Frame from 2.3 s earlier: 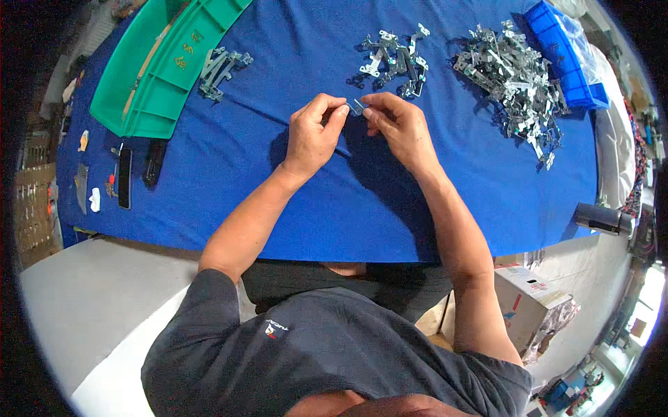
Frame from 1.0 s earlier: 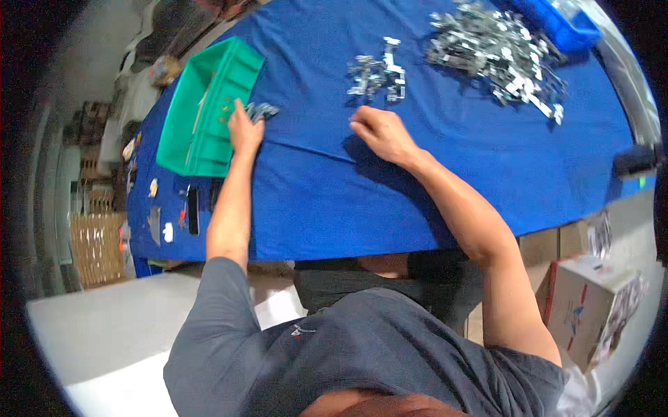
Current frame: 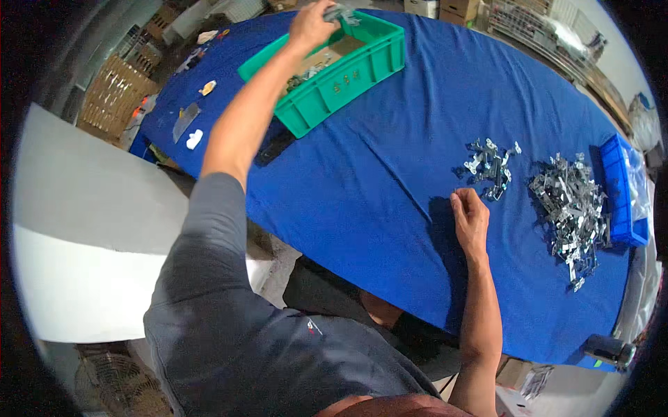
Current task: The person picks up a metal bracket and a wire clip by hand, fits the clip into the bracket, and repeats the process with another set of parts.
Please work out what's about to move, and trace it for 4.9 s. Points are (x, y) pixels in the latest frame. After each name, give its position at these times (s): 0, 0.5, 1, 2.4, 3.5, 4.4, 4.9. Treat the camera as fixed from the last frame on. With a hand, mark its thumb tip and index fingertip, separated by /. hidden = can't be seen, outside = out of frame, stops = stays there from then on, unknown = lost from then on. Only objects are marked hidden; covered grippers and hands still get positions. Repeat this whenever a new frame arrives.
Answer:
bent metal bracket: hidden hidden hidden hidden (423, 167) (443, 181) (446, 186)
thin wire clip: hidden hidden (437, 191) (441, 187) hidden (457, 189) (457, 191)
left hand: (338, 27)/(339, 13) (367, 46)/(373, 50) (482, 102)/(481, 91) (498, 126)/(487, 119) (441, 159)/(440, 155) (440, 178)/(448, 172) (443, 187)/(451, 177)
right hand: (453, 195)/(457, 196) (447, 199)/(450, 199) (438, 199)/(443, 196) (440, 194)/(443, 192) (454, 188)/(455, 186) (456, 197)/(457, 195) (458, 198)/(458, 198)

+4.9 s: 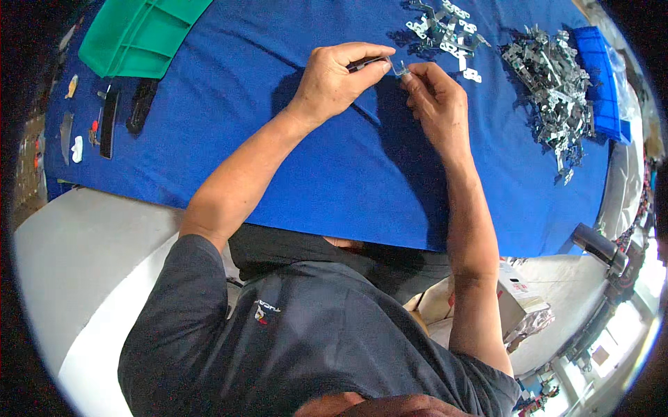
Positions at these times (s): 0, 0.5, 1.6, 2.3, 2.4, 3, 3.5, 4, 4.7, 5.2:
bent metal bracket: (386, 63) (402, 81) (393, 64) (383, 54) (381, 50) (392, 64) (401, 81) (382, 52) (389, 67) (392, 64)
thin wire clip: (403, 67) (410, 71) (405, 69) (426, 57) (412, 62) (405, 71) (405, 67) (405, 62) (401, 66) hidden
left hand: (382, 64)/(391, 49) (396, 79)/(398, 68) (383, 64)/(386, 56) (382, 57)/(386, 53) (374, 47)/(379, 45) (384, 64)/(388, 57) (391, 78)/(396, 71) (373, 48)/(379, 45) (380, 64)/(387, 56) (382, 60)/(387, 56)
right hand: (406, 76)/(406, 75) (416, 74)/(404, 81) (407, 78)/(407, 77) (427, 63)/(420, 66) (418, 69)/(411, 73) (409, 77)/(406, 79) (417, 70)/(408, 77) (409, 71)/(403, 77) (410, 71)/(398, 67) (428, 63)/(418, 68)

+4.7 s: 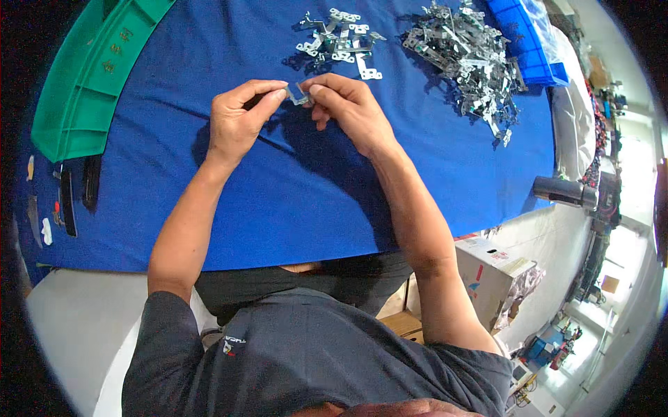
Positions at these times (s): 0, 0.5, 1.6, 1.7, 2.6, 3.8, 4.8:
right hand: (310, 91)/(300, 91) (325, 78)/(318, 86) (311, 91)/(301, 93) (308, 94)/(301, 98) (307, 96)/(305, 102) (306, 102)/(304, 97) (307, 96)/(307, 100)

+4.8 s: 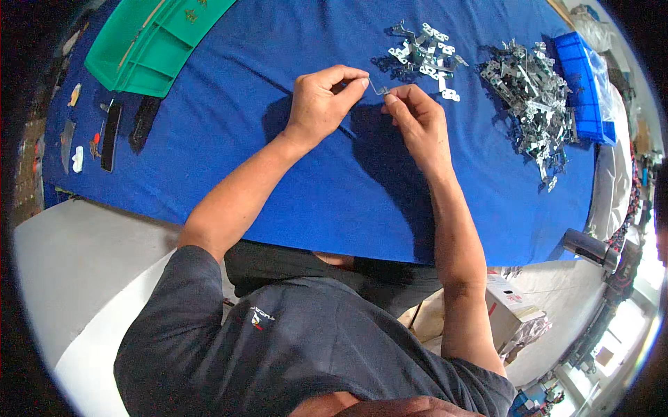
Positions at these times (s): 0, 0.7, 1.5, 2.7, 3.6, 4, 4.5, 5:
bent metal bracket: (371, 83) (378, 95) (371, 84) (367, 77) (377, 94) (376, 92) (371, 84) (376, 92)
left hand: (365, 81)/(367, 75) (373, 92)/(374, 83) (366, 82)/(368, 78) (360, 76)/(364, 72) (373, 91)/(373, 83) (373, 93)/(375, 87) (365, 84)/(368, 77) (373, 91)/(373, 83)
right hand: (389, 98)/(386, 102) (394, 96)/(395, 91) (389, 98)/(389, 98) (391, 94)/(384, 95) (390, 96)/(393, 93) (412, 85)/(404, 89) (388, 96)/(388, 99) (388, 98)/(391, 100)

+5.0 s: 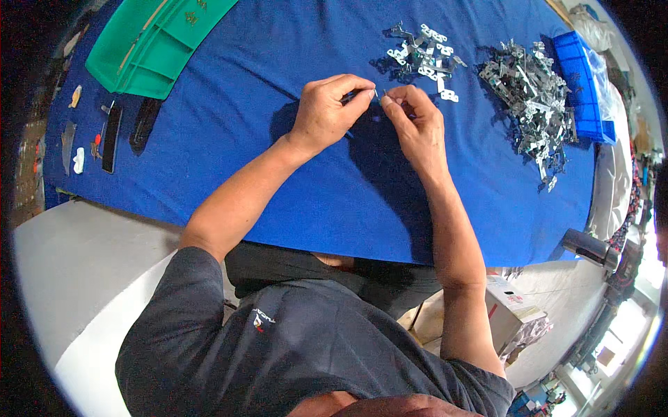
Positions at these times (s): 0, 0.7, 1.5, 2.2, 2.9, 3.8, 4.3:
bent metal bracket: (375, 94) (366, 80) (374, 93) (366, 81) (369, 86) (350, 86) (348, 93)
left hand: (372, 93)/(372, 84) (361, 79)/(364, 77) (372, 90)/(373, 82) (361, 80)/(363, 78) (366, 85)/(366, 80) (349, 66)/(364, 62) (356, 77)/(360, 49)
right hand: (387, 100)/(389, 101) (388, 97)/(380, 102) (386, 100)/(390, 95) (386, 98)/(381, 102) (386, 100)/(389, 99) (392, 97)/(396, 91) (377, 107)/(376, 105)

